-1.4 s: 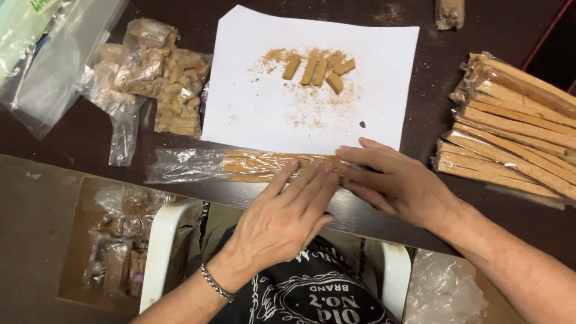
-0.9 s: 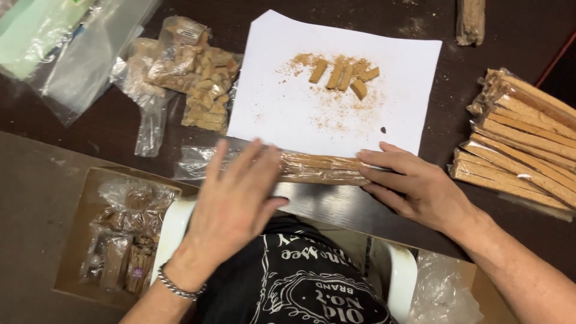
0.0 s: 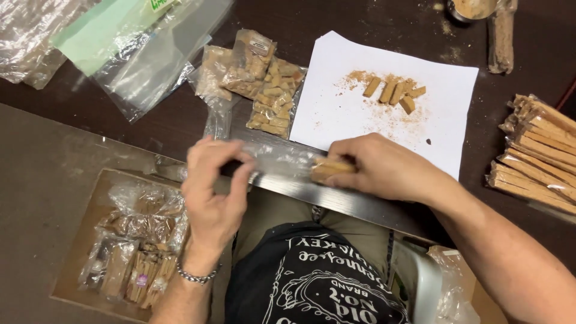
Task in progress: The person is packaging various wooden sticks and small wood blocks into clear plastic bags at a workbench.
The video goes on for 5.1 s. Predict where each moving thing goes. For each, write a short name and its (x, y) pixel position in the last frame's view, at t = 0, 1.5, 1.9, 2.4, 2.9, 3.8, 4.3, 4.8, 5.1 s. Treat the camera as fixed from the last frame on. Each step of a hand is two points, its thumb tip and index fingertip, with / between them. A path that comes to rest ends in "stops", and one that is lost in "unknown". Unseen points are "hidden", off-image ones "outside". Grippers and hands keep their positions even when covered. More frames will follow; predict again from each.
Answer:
clear packet of wooden sticks: (347, 169) (362, 219) (355, 264) (357, 252) (364, 245) (385, 224) (386, 215) (373, 212) (365, 209)
small piece of clear tape: hidden hidden hidden hidden hidden hidden hidden (150, 150) (128, 161)
left hand: (255, 163)/(245, 146) (395, 167)/(393, 160) (367, 195)/(389, 198) (377, 250)/(373, 241) (365, 275)/(379, 255) (379, 242)/(371, 181) (375, 246)/(357, 175) (160, 166)/(173, 181) (136, 159)/(155, 163)
right hand: (332, 188)/(337, 178) (347, 216)/(345, 193) (345, 236)/(333, 239) (361, 242)/(342, 236) (372, 238)/(362, 242) (381, 224)/(362, 224) (383, 228)/(379, 225) (379, 211)/(368, 205) (370, 208)/(366, 203)

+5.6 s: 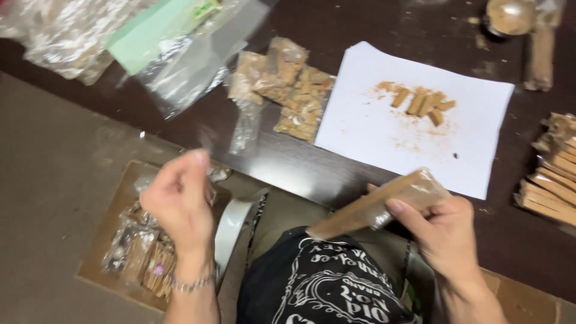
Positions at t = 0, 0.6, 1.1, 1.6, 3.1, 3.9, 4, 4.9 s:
clear packet of wooden sticks: (378, 207) (375, 188) (381, 180) (373, 182) (392, 178) (392, 191) (391, 194) outside
small piece of clear tape: (205, 142) (367, 209) (385, 221) (374, 191) hidden hidden hidden hidden
left hand: (200, 155)/(199, 151) (361, 209)/(361, 212) (385, 228)/(380, 227) (370, 190)/(361, 194) (386, 214)/(370, 224) (385, 228)/(360, 242) (384, 227)/(365, 243) outside
right hand: (389, 205)/(384, 205) (401, 191)/(392, 192) (404, 187)/(404, 220) (398, 190)/(398, 193) (397, 194)/(412, 203) (380, 206)/(401, 209) (380, 210)/(404, 219) outside

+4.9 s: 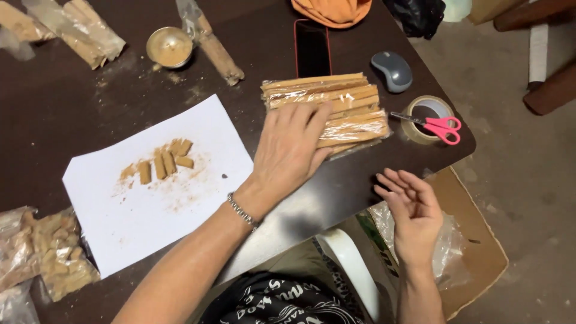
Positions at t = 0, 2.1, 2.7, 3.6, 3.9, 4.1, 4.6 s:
bunch of long wooden sticks: hidden outside (140, 181) (169, 232) (160, 217) (157, 228) (131, 283)
crinkled clear plastic sleeve: hidden outside (131, 133) (157, 189) (149, 187) (146, 200) (112, 258)
left hand: (330, 152)/(332, 106) outside (139, 218)/(133, 175) (186, 268)/(201, 235) (178, 257)/(189, 223) (175, 270)/(185, 229) (10, 245)/(27, 244)
right hand: (389, 193)/(402, 171) (337, 199)/(336, 191) (143, 177)/(128, 129) (118, 140)/(128, 136) (160, 199)/(168, 193) (164, 198)/(170, 199) (171, 226)/(187, 226)

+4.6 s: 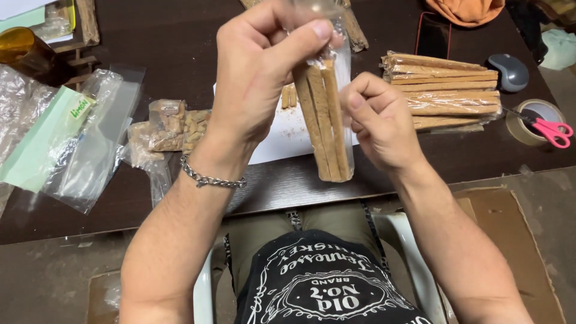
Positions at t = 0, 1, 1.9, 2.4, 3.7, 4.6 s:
bunch of long wooden sticks: (322, 119) (303, 135) (355, 140) (322, 135) (323, 143) (327, 141)
crinkled clear plastic sleeve: (320, 95) (285, 108) (348, 105) (314, 107) (306, 113) (313, 118)
left hand: (329, 27)/(324, 38) (258, 33)/(255, 50) (286, 128)/(246, 12) (334, 110)/(301, 120) (296, 108)/(297, 116) (315, 133)/(312, 138)
right hand: (349, 96)/(348, 108) (342, 143)/(334, 156) (345, 157)/(343, 164) (328, 175)/(327, 158) (324, 187)/(329, 163) (333, 179)/(331, 167)

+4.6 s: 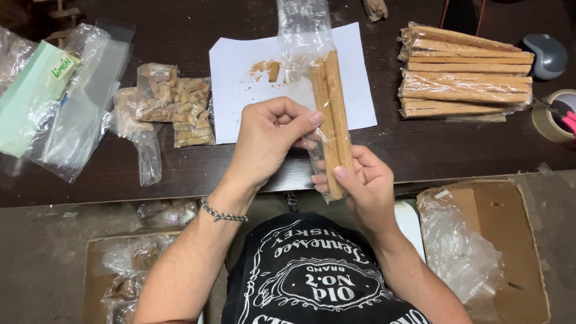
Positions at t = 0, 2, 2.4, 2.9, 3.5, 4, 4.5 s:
bunch of long wooden sticks: (333, 124) (262, 96) (237, 79) (240, 91) (234, 90) (232, 96) (244, 90)
crinkled clear plastic sleeve: (320, 97) (430, 96) (446, 137) (440, 126) (292, 88) (12, 114) (6, 128)
left hand: (320, 115)/(316, 120) (217, 63)/(239, 72) (201, 41)/(208, 60) (209, 51)/(221, 65) (219, 58)/(246, 70) (203, 59)/(239, 74) (219, 54)/(246, 64)
right hand: (336, 167)/(334, 153) (543, 83)/(531, 96) (542, 138)/(538, 150) (532, 137)/(528, 142) (259, 151)/(255, 150) outside (326, 38)/(337, 20)

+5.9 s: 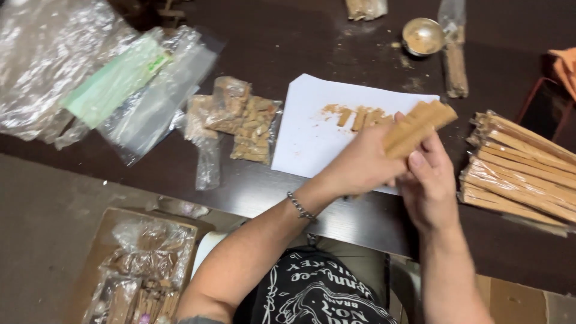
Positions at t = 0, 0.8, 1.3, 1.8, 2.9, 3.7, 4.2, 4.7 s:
bunch of long wooden sticks: (400, 140) (341, 152) (339, 165) stops
smooth clear plastic bag: (169, 101) (169, 101) (169, 101) (169, 101) (170, 86) (176, 87) (193, 6) (485, 183)
left hand: (423, 162)/(416, 150) (315, 155)/(324, 157) (321, 177)/(325, 160) (218, 121)/(217, 107) (172, 128)/(168, 115) (182, 131)/(173, 119) (184, 103)/(164, 80) (442, 160)/(431, 165)
right hand: (415, 155)/(411, 119) (460, 158)/(464, 136) (438, 176)/(448, 153) (271, 76)/(255, 62) (223, 38)/(222, 43) (222, 61)/(225, 58) outside (551, 139)/(523, 141)

